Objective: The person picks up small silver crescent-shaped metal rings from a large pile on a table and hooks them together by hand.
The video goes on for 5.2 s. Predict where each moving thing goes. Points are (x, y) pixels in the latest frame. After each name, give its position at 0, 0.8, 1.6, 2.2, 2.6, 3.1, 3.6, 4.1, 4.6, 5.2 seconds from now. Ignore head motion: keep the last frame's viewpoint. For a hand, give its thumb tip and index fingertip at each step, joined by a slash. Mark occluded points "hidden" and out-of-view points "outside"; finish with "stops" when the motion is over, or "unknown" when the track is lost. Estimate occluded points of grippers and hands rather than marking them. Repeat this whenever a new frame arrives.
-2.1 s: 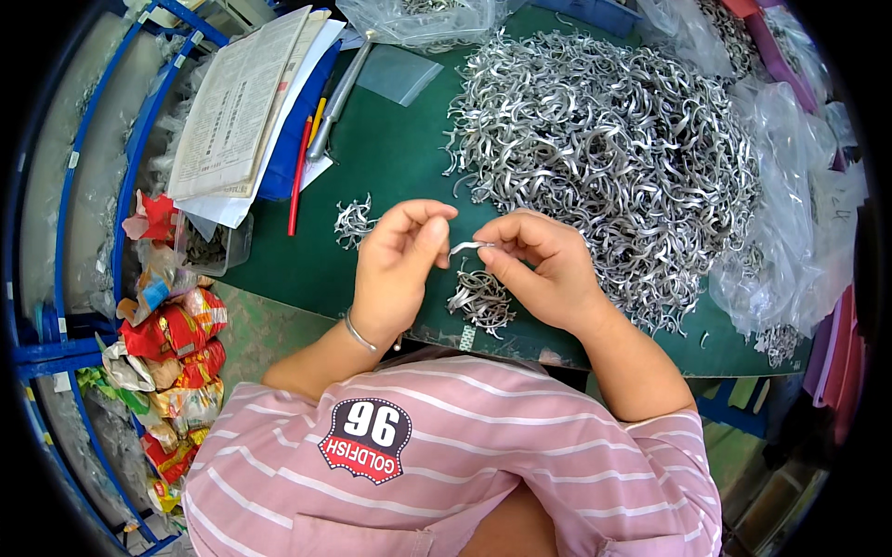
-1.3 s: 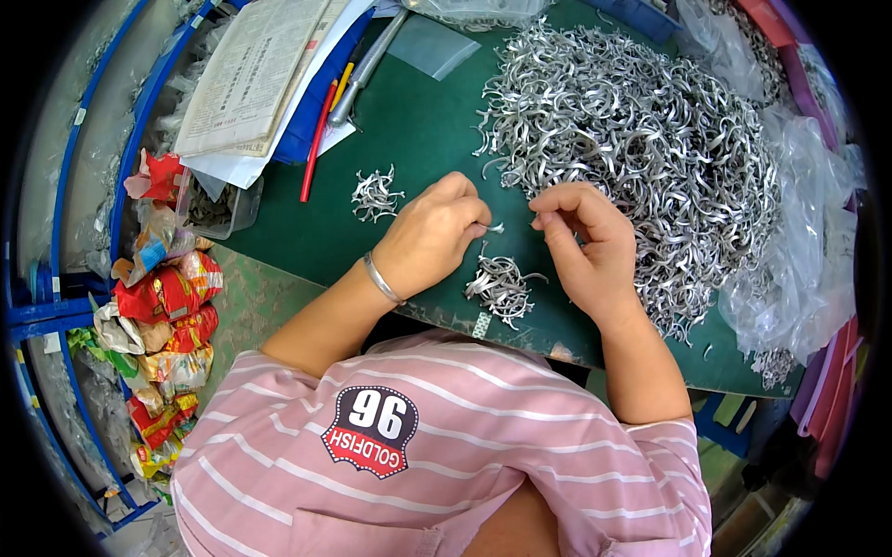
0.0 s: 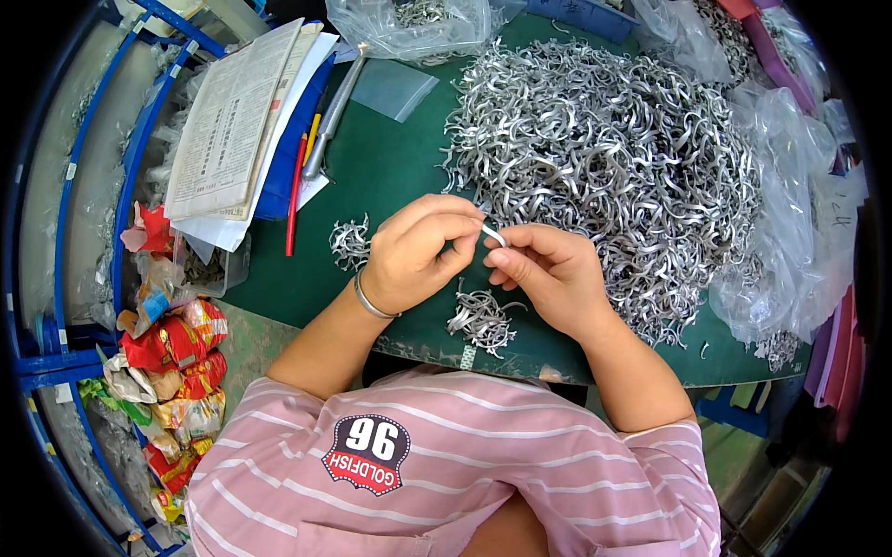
silver crescent metal piece: hidden (471, 214) (490, 246) (497, 243) hidden hidden hidden hidden hidden hidden
silver crescent metal piece: hidden hidden hidden hidden (464, 217) (467, 217) (487, 243) (403, 213) hidden hidden
left hand: (466, 226)/(472, 215) (460, 211)/(453, 209) (479, 247)/(483, 241) (481, 240)/(483, 227) (349, 233)/(346, 227) (461, 223)/(455, 214) (477, 237)/(478, 219) (400, 206)/(399, 187) (376, 239)/(374, 222) (443, 194)/(444, 186)
right hand: (489, 258)/(486, 243) (479, 296)/(480, 286) (500, 256)/(502, 244) (501, 251)/(509, 229) (516, 239)/(515, 221) (518, 243)/(511, 230) (496, 254)/(501, 244) stops

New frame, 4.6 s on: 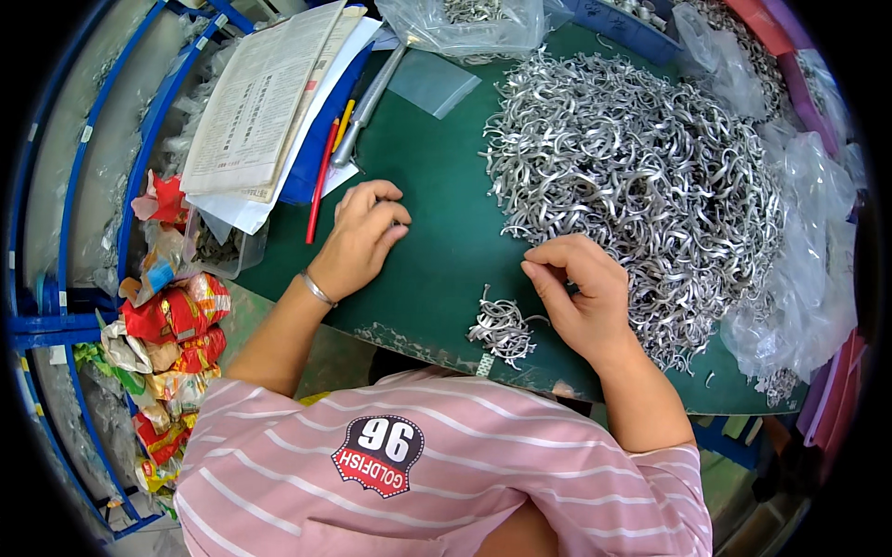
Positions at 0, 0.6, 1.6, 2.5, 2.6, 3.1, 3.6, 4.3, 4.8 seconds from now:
silver crescent metal piece: hidden (494, 194) (516, 266) hidden hidden hidden hidden hidden hidden
silver crescent metal piece: hidden hidden hidden hidden hidden (552, 293) (531, 307) hidden hidden
left hand: (402, 235)/(402, 218) (476, 197)/(478, 190) (500, 261)/(504, 254) (477, 229)/(474, 226) (474, 227)/(470, 225) (520, 299)/(531, 290) (514, 321)/(522, 300) (369, 198)/(369, 192) (478, 206)/(473, 197)
right hand: (530, 267)/(532, 258) (533, 264)/(534, 255) (536, 255)/(519, 249) (785, 324)/(791, 313) (783, 322)/(789, 310) (591, 310)/(598, 282) (533, 310)/(540, 301) (570, 312)/(572, 305) (566, 313)/(566, 305)

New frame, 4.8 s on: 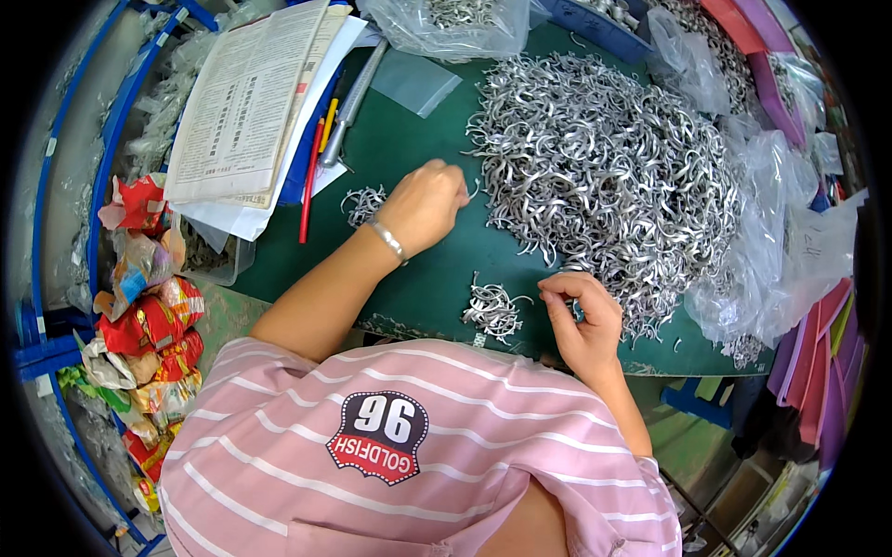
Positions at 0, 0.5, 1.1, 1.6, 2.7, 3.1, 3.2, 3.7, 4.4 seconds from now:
silver crescent metal piece: (474, 189) (498, 258) (505, 279) hidden hidden hidden hidden hidden hidden
silver crescent metal piece: hidden (461, 218) (468, 229) (495, 256) (380, 198) hidden hidden hidden hidden
silver crescent metal piece: hidden hidden hidden hidden hidden (495, 223) (491, 224) (504, 257) hidden
left hand: (460, 198)/(455, 190) (481, 243)/(481, 257) (463, 224)/(462, 214) (480, 249)/(484, 243) (376, 197)/(380, 189) (484, 224)/(483, 214) (479, 229)/(479, 220) (490, 260)/(498, 238) (493, 238)/(489, 214)
right hand: (548, 294)/(548, 287) (521, 253)/(503, 247) (524, 290)/(527, 285) (508, 279)/(512, 268) (525, 276)/(529, 269) (532, 273)/(535, 267) (528, 272)/(531, 263) (516, 272)/(520, 261) (493, 328)/(500, 316)

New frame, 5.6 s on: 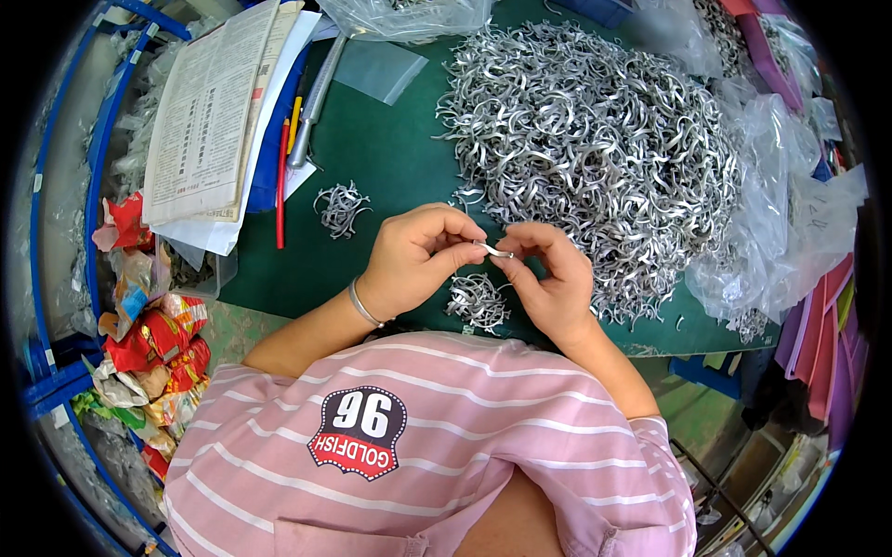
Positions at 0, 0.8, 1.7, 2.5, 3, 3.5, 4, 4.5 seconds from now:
silver crescent metal piece: hidden (447, 213) (492, 253) hidden hidden hidden hidden hidden
silver crescent metal piece: hidden (465, 211) (465, 211) (465, 213) (487, 240) (482, 253) (474, 256) (464, 260)
left hand: (479, 255)/(479, 236) (434, 225)/(430, 212) (464, 262)/(467, 252) (446, 206)/(443, 201) (472, 246)/(466, 237) (475, 256)/(476, 242) (460, 251)/(464, 218) (450, 212)/(448, 206)
right hand: (499, 258)/(507, 235) (486, 301)/(485, 294) (495, 260)/(501, 231) (489, 272)/(494, 265) (493, 256)/(496, 245) (498, 259)/(503, 252) (487, 271)/(489, 266) (490, 261)/(493, 246)

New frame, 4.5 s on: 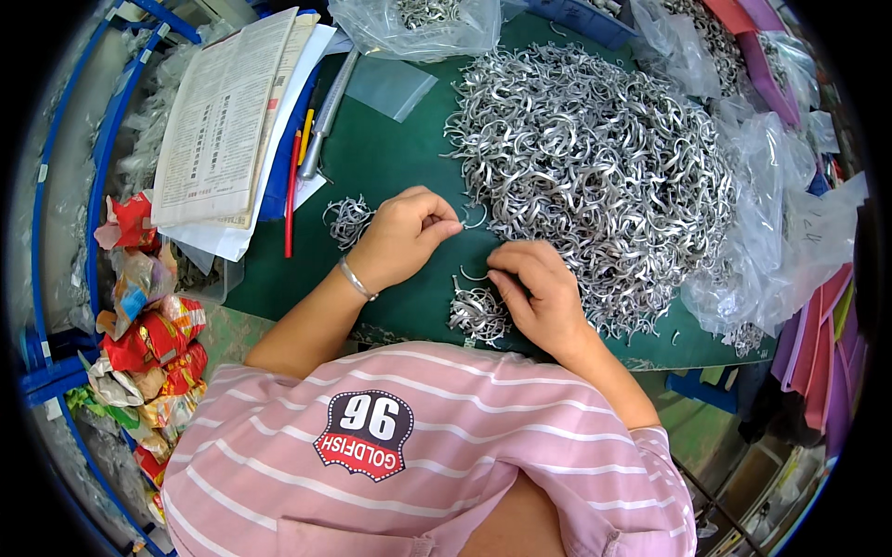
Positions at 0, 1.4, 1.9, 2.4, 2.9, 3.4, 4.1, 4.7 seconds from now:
silver crescent metal piece: hidden (481, 215) (488, 270) hidden hidden hidden hidden hidden
silver crescent metal piece: hidden hidden hidden hidden (494, 215) (503, 260) hidden hidden
left hand: (454, 229)/(452, 223) (463, 229)/(463, 215) (471, 259)/(475, 267) (470, 224)/(470, 211) (491, 211)/(485, 204) (492, 262)/(494, 238) (360, 200)/(359, 194) (468, 235)/(468, 201)
right hand: (492, 276)/(495, 262) (496, 283)/(495, 274) (495, 276)/(497, 264) (475, 316)/(477, 307) (516, 265)/(521, 253) (511, 268)/(518, 258) (541, 248)/(548, 241) (552, 186)/(558, 175)

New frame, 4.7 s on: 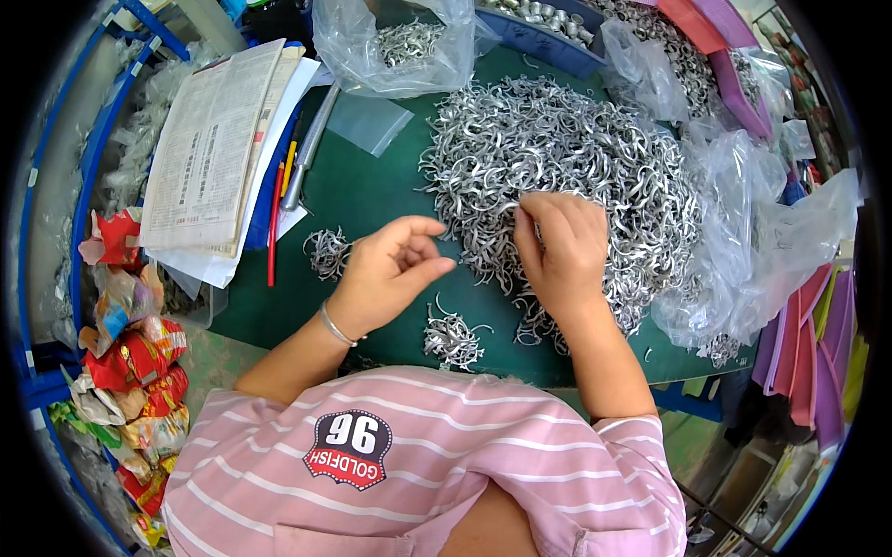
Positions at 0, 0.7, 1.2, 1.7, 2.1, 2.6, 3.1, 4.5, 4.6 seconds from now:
silver crescent metal piece: (513, 205) (495, 241) (473, 260) hidden hidden hidden hidden hidden hidden
silver crescent metal piece: hidden hidden hidden hidden hidden (528, 220) (480, 285) hidden hidden
left hand: (442, 265)/(442, 233) (482, 256)/(482, 246) (472, 270)/(474, 244) (351, 244)/(352, 235) (352, 237)/(360, 221) (459, 278)/(464, 249) (467, 287)/(470, 271) (447, 254)/(447, 252) (447, 255)/(447, 253)
right hand: (520, 218)/(525, 208) (514, 236)/(516, 222) (491, 273)/(497, 263) (532, 262)/(537, 258) (540, 208)/(547, 199) (538, 221)/(543, 212) (492, 296)/(503, 277) (476, 281)/(477, 261) (476, 280)/(478, 260)

